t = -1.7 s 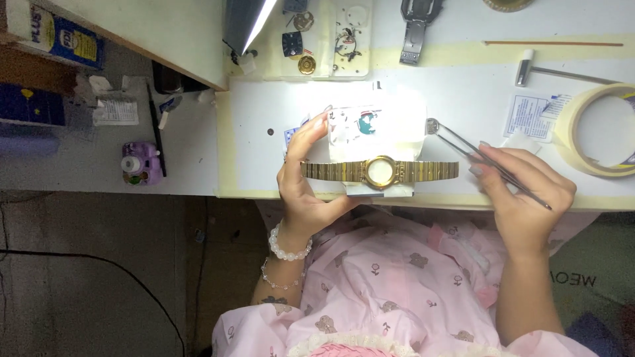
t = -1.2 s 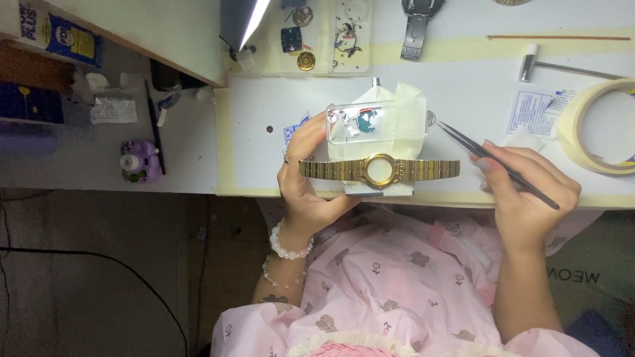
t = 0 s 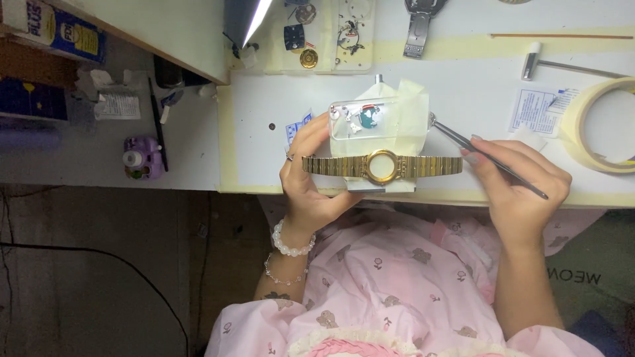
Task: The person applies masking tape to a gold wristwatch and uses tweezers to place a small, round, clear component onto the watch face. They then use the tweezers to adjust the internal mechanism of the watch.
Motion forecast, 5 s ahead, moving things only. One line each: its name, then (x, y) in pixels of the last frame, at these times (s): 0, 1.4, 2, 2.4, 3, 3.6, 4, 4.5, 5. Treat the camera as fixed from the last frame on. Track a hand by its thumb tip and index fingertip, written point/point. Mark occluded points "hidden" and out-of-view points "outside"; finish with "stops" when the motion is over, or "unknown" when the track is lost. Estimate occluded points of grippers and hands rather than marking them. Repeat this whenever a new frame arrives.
dark metal tweezers: (491, 160) (485, 161) (502, 331) (495, 331) (497, 326) (489, 314) (482, 323) (482, 312) (489, 310)
small round watch movement: (432, 120) (453, 143) (433, 284) (422, 294) (416, 295) (418, 295) (419, 302) (407, 297) (396, 273)
left hand: (370, 183)/(336, 129) (371, 188)/(314, 125) (406, 289)/(400, 256) (402, 294)/(392, 257) (394, 293)/(381, 258) (400, 299)/(382, 250) (405, 311)/(384, 255) (398, 315)/(385, 294) (392, 290)/(378, 280)
right hand: (465, 156)/(475, 140) (459, 154)/(463, 135) (435, 285)/(452, 268) (430, 306)/(431, 276) (433, 305)/(424, 277) (431, 307)/(417, 275) (440, 312)/(412, 284) (426, 302)/(412, 272) (415, 284)/(415, 267)

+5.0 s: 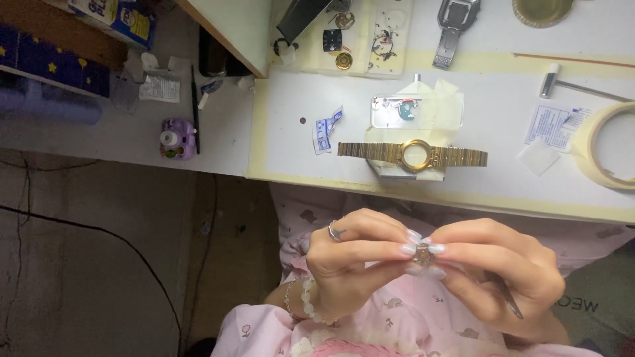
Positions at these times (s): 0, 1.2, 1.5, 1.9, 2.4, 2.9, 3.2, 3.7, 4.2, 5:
dark metal tweezers: (507, 296) (471, 187) (477, 195) (458, 204) (463, 211) (492, 219) (472, 219) (493, 227) (471, 265) hidden
small round watch movement: (424, 255) (420, 146) (424, 148) (426, 151) (426, 158) (432, 166) (437, 169) (437, 170) (437, 150) (444, 149)
gold wristwatch: (415, 155) (415, 155) (415, 155) (415, 155) (415, 155) (429, 158) (435, 161) (435, 160) (437, 152) (444, 149)
vise covered in masking tape: (417, 133) (417, 133) (417, 133) (417, 133) (417, 133) (424, 135) (428, 139) (428, 137) (433, 130) (439, 128)
small clear plastic parts tray: (402, 111) (402, 111) (402, 111) (402, 111) (402, 111) (411, 115) (414, 121) (413, 118) (418, 109) (427, 106)
left hand: (418, 270)/(410, 256) (380, 194)/(364, 179) (377, 191)/(362, 179) (377, 186)/(362, 175) (410, 179)/(368, 122) (417, 174)/(372, 130) (423, 179)/(378, 142) (423, 179)/(379, 142) (427, 175)/(370, 120) (440, 181)/(384, 100)
right hand: (436, 272)/(439, 253) (440, 166)/(430, 146) (441, 165)/(426, 148) (440, 172)/(427, 152) (444, 177)/(432, 152) (456, 182)/(458, 158) (456, 185)/(446, 164) (460, 195)/(467, 170) (477, 313)/(511, 318) (565, 231)/(606, 152)

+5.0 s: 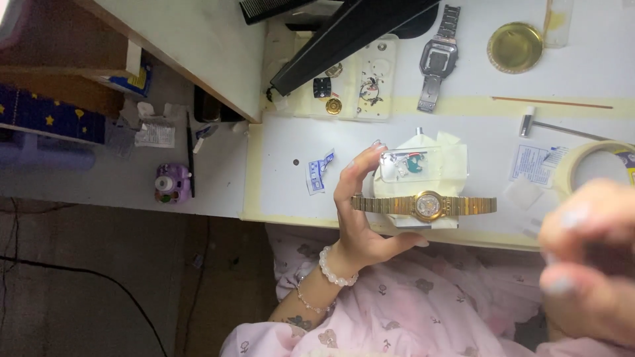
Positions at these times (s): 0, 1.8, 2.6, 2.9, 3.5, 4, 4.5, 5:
dark metal tweezers: hidden (583, 156) (528, 234) (529, 245) (523, 261) (522, 261) (511, 259) (512, 262)
small round watch movement: (429, 205) (429, 205) (437, 229) (438, 237) stops
gold wristwatch: (429, 205) (429, 205) (437, 229) (438, 237) stops
vise covered in masking tape: (423, 184) (423, 184) (423, 206) (425, 210) stops
small clear plastic parts tray: (411, 165) (411, 165) (412, 191) (415, 200) stops
small teal circuit board: (415, 164) (415, 164) (415, 164) (415, 164) (415, 164) (421, 194) (421, 186) (429, 186)
left hand: (426, 234)/(369, 159) (427, 233)/(374, 154) (425, 231)/(369, 180) (425, 232)/(373, 188) stops
right hand: (544, 284)/(575, 214) (604, 146)/(596, 131) (524, 252)/(533, 218) (514, 262)/(529, 232) (491, 266)/(513, 248) (491, 271)/(513, 249) (479, 261)/(497, 244) (490, 266)/(511, 253)

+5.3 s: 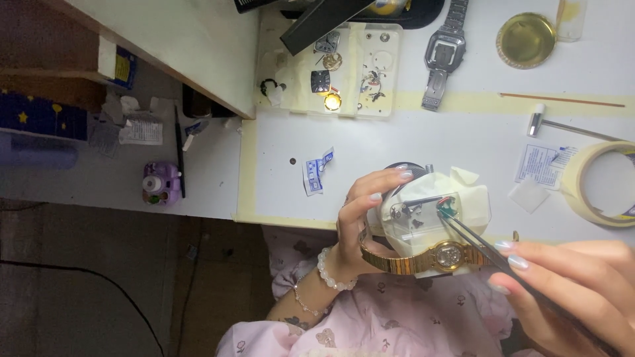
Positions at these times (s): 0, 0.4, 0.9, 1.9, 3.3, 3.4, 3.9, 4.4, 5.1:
dark metal tweezers: (526, 282) (526, 290) (541, 237) (541, 207) (527, 221) (528, 221) (534, 222) (528, 195) (523, 201)
small round watch movement: (447, 256) (447, 256) (447, 256) (449, 249) (449, 243) (444, 234) stops
gold wristwatch: (447, 256) (447, 256) (446, 254) (449, 249) (449, 243) (444, 234) stops
vise covered in masking tape: (435, 225) (434, 225) (434, 224) (435, 220) (434, 215) (431, 207) stops
small clear plastic parts tray: (426, 214) (425, 214) (425, 213) (426, 209) (429, 203) (425, 193) (424, 187) stops
small teal circuit board: (446, 209) (440, 218) (432, 192) stops
left hand: (432, 243)/(381, 202) (432, 244)/(382, 202) (430, 241)/(381, 200) (433, 242)/(383, 198) (435, 242)/(383, 192) (438, 241)/(383, 185) (366, 227)/(353, 181) (408, 197)/(408, 182) (411, 198)/(415, 188)
right hand: (491, 279)/(516, 267) (490, 283)/(515, 273) (530, 243)/(540, 234) (529, 216)/(543, 202) (509, 217)/(526, 213) (510, 217)/(526, 212) (499, 218)/(520, 213) (508, 194)/(520, 188) (507, 202)/(517, 196)

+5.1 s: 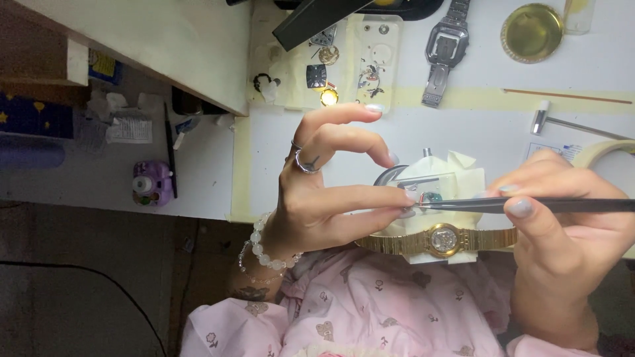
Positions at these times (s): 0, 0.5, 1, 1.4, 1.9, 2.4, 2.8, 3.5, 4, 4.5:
dark metal tweezers: (526, 205) (528, 222) (522, 232) (521, 231) (520, 228) (526, 225) (538, 244) (541, 283) (542, 293) (536, 305)
left hand: (408, 203)/(412, 196) (402, 204)/(404, 194) (403, 205)/(406, 199) (401, 205)/(405, 200) (403, 202)/(407, 200) (400, 201)/(403, 198) (391, 198)/(396, 193) (387, 198)/(402, 196) (377, 217)/(397, 209) (405, 279)/(398, 260)
right hand: (510, 206)/(520, 199) (508, 220)/(525, 215) (497, 228)/(514, 224) (497, 229)/(515, 225) (496, 226)/(512, 222) (511, 225)/(524, 219) (543, 251)/(551, 238) (529, 289)/(544, 280) (525, 300)/(541, 289) (519, 314)/(534, 302)

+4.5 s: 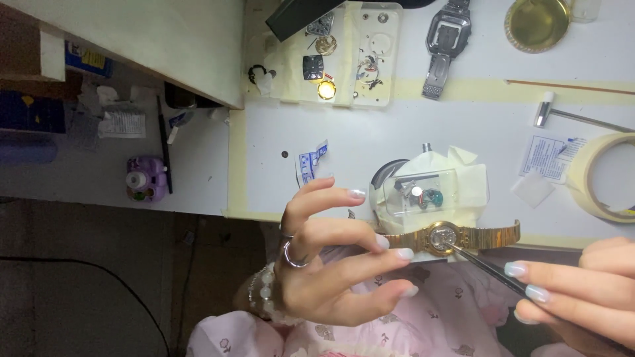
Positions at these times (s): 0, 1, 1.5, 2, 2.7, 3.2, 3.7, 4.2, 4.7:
dark metal tweezers: (541, 301) (518, 284) (509, 274) (510, 270) (519, 273) (517, 273) stops
small round watch movement: (443, 238) (429, 233) (422, 234) stops
gold wristwatch: (443, 238) (429, 233) (422, 234) stops
small clear plastic parts tray: (422, 191) (436, 184) (446, 189) stops
left hand: (407, 277)/(401, 258) (412, 258)/(364, 162) (399, 255)/(381, 143) stops
right hand: (523, 310)/(539, 298) (517, 306)/(527, 292) (509, 295)/(518, 284) (518, 299)/(522, 280) (528, 299)/(532, 278) (523, 300)/(531, 280) (521, 300)/(528, 279) (520, 299)/(524, 279) (518, 299)/(520, 279)

